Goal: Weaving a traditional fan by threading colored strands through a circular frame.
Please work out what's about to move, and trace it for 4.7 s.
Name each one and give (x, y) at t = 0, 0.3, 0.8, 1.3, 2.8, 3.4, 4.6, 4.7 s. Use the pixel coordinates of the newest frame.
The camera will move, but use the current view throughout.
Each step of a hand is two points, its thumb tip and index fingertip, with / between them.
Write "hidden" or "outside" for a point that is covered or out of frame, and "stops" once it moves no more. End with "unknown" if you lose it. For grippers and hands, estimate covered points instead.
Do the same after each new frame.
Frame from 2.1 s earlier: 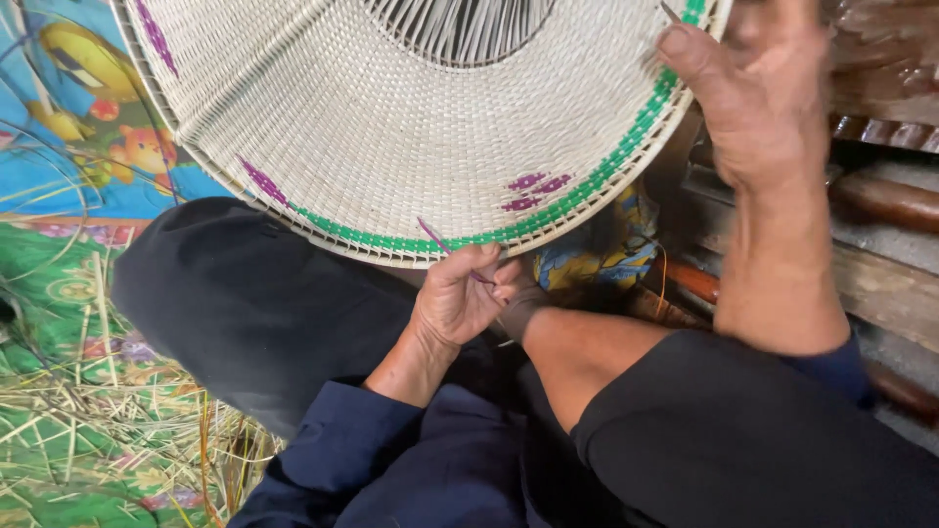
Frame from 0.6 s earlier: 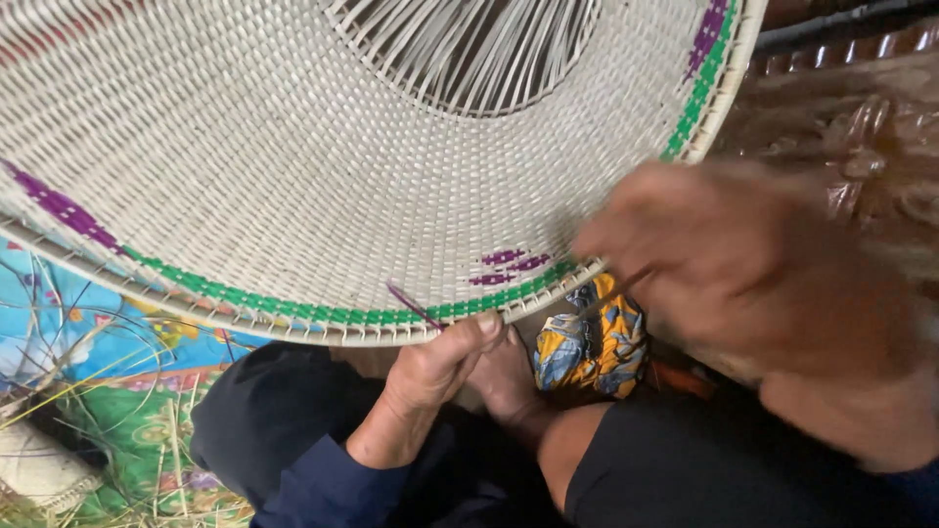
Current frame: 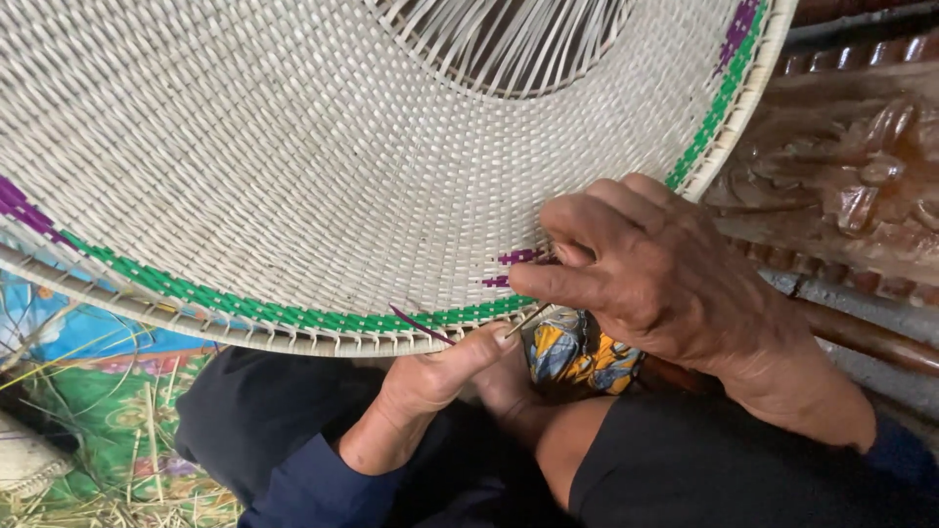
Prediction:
round woven fan: (381, 176) (379, 182) (382, 180) (382, 181) (250, 265) (296, 189) (314, 229) (316, 226)
purple strand: (423, 327) (426, 325) (425, 322) (419, 325) (417, 436) (312, 443) (305, 411) (306, 409)
thin metal weaving needle: (527, 320) (527, 312) (518, 303) hidden hidden hidden hidden hidden
left hand: (500, 348)/(501, 290) (501, 344)/(508, 291) (500, 338)/(501, 281) (494, 335)/(491, 272) (496, 425)/(483, 439) (468, 412)/(460, 368) (460, 374)/(457, 320) (461, 373)/(458, 319)
right hand: (556, 259)/(496, 274) (558, 252)/(500, 269) (559, 242)/(516, 260) (567, 237)/(528, 219) (696, 195)/(696, 130) (608, 84)/(629, 56) (484, 300)/(490, 299) (484, 299)/(489, 296)

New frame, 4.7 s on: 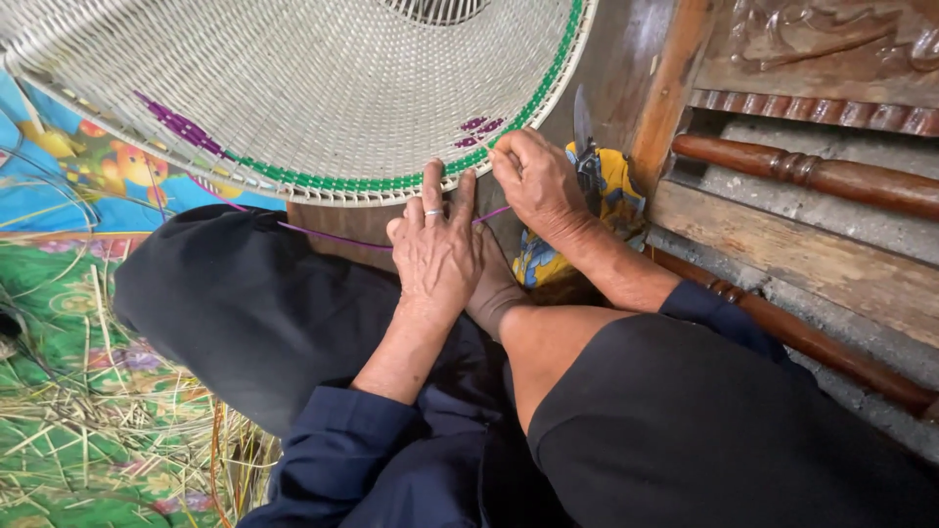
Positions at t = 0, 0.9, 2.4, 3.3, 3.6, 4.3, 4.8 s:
round woven fan: (364, 85) (318, 25) (287, 8) outside outside (420, 65) (420, 44)
purple strand: (355, 242) hidden hidden (504, 156) (553, 222) (571, 247) (491, 179)
left hand: (475, 226)/(470, 172) (149, 133)/(89, 112) (419, 204)/(409, 178) (445, 125)/(450, 91) (512, 199)/(521, 155) (528, 214)/(530, 179) (540, 178)/(542, 192)
right hand: (490, 156)/(494, 154) (508, 124)/(507, 125) (454, 213)/(445, 189) unknown

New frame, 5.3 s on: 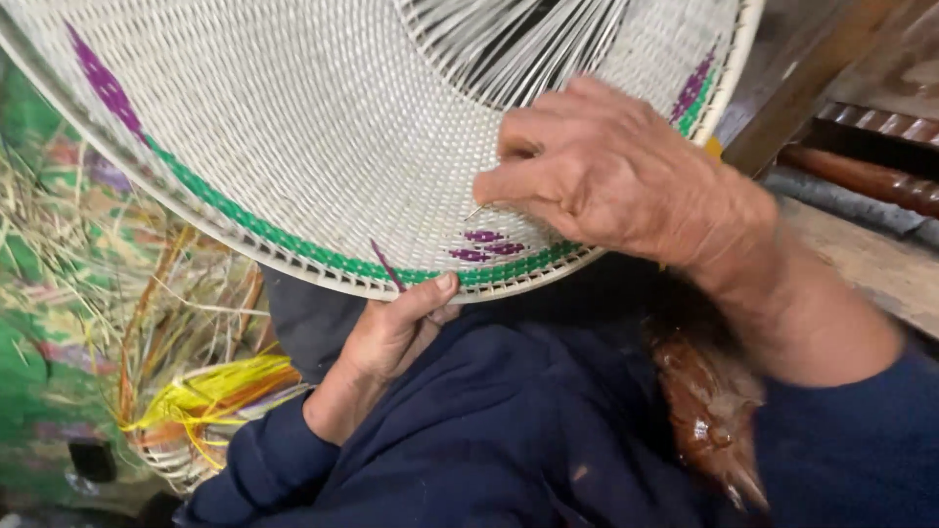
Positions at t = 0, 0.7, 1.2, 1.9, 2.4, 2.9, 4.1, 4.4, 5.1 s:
round woven fan: (381, 132) (373, 136) (369, 136) (371, 137) (372, 138) (375, 136) (378, 132) (382, 129) (395, 109)
purple strand: (389, 267) (388, 265) (385, 265) (388, 267) (387, 268) (389, 265) (389, 263) (391, 261) (414, 250)
left hand: (448, 288)/(448, 267) (448, 286)/(439, 278) (444, 282)/(438, 268) (445, 284)/(439, 270) (445, 283)/(441, 266) (447, 284)/(442, 269) (446, 282)/(444, 267) (448, 278)/(446, 264) (469, 265)/(471, 267)
right hand: (507, 196)/(493, 191) (487, 208)/(468, 216) (480, 202)/(471, 210) (481, 204)/(475, 210) (482, 202)/(466, 217) (489, 210)/(474, 216) (485, 202)/(477, 208) (486, 196)/(483, 203) (561, 199)/(544, 191)

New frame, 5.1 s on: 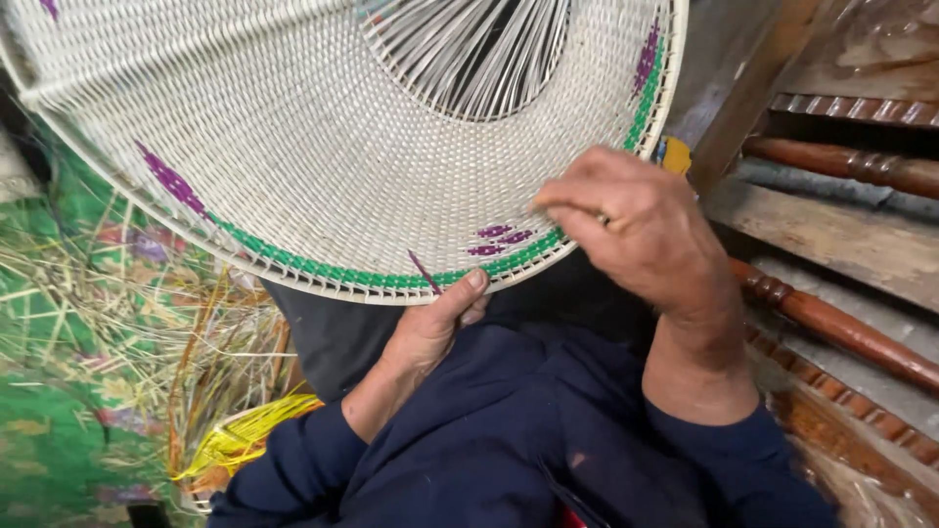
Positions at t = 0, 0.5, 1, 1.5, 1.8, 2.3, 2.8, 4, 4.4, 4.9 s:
left hand: (479, 279)/(481, 280) (484, 280)/(484, 275) (486, 280)/(486, 269) (488, 283)/(484, 271) (464, 267)/(482, 271) (466, 265)/(484, 266) (470, 268)/(484, 262) stops
right hand: (553, 206)/(536, 201) (536, 230)/(525, 225) (534, 236)/(526, 231) (536, 233)/(527, 227) (539, 232)/(536, 226) (531, 236)/(523, 231) (527, 234)/(519, 228) (518, 241)/(511, 226) stops

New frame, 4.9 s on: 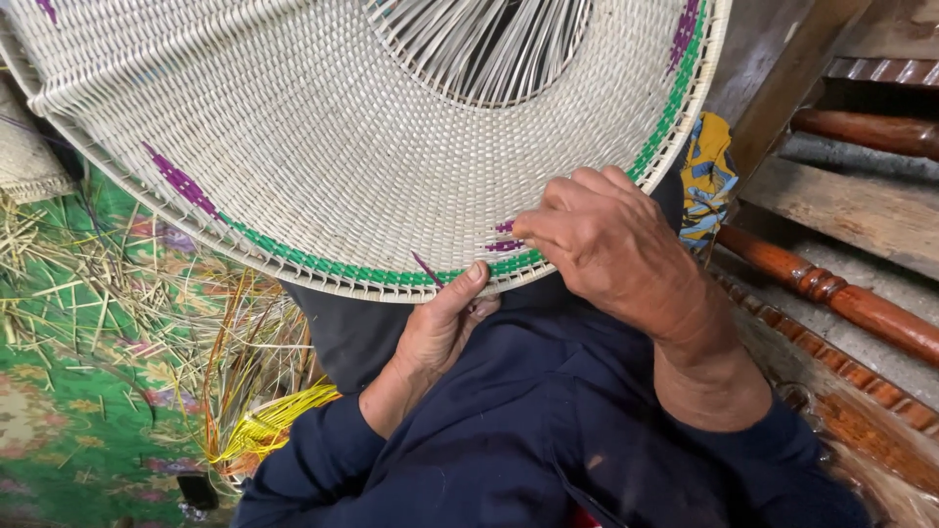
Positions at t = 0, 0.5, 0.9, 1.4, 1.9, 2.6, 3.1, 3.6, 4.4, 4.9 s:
left hand: (480, 269)/(494, 259) (478, 268)/(491, 258) (484, 273)/(489, 274) (482, 273)/(485, 268) (483, 274)/(482, 269) (483, 275)/(482, 265) (482, 274)/(483, 265) (482, 275)/(486, 263) (450, 254)/(474, 238) (452, 257)/(474, 236)
right hand: (526, 238)/(518, 228) (524, 239)/(518, 228) (525, 236)/(515, 225) (530, 238)/(519, 223) (496, 240)/(486, 228) (501, 235)/(495, 230) (503, 233)/(499, 227) (501, 235)/(497, 227) (504, 235)/(501, 224) (492, 240)/(480, 224)

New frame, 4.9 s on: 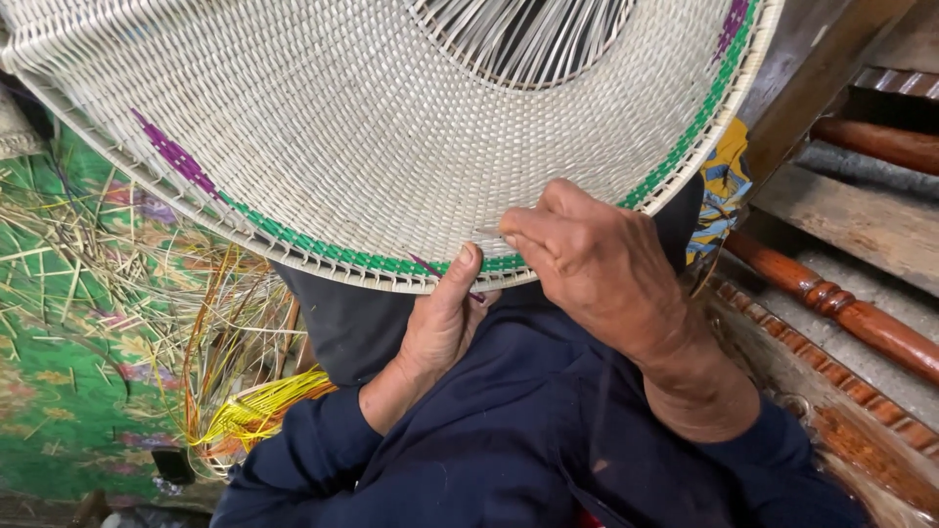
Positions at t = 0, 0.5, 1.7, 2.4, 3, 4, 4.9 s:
round woven fan: (418, 132) (416, 131) (393, 115) (391, 95) stops
purple strand: (430, 268) (430, 269) hidden (515, 413) (426, 316) (475, 305) (479, 341)
thin metal weaving needle: (496, 235) (492, 234) (528, 245) hidden hidden (484, 272) (484, 272)
left hand: (470, 254)/(492, 234) (470, 252)/(490, 241) (536, 397)/(533, 375) (465, 480)/(410, 409) (459, 355)/(439, 259) (444, 314)/(451, 306) (444, 355)/(439, 335)
right hand: (516, 241)/(505, 225) (518, 240)/(507, 227) (544, 264)/(533, 238) (631, 402)/(612, 396) (483, 271)/(480, 263) (498, 303)/(496, 311) (523, 349)/(508, 336)

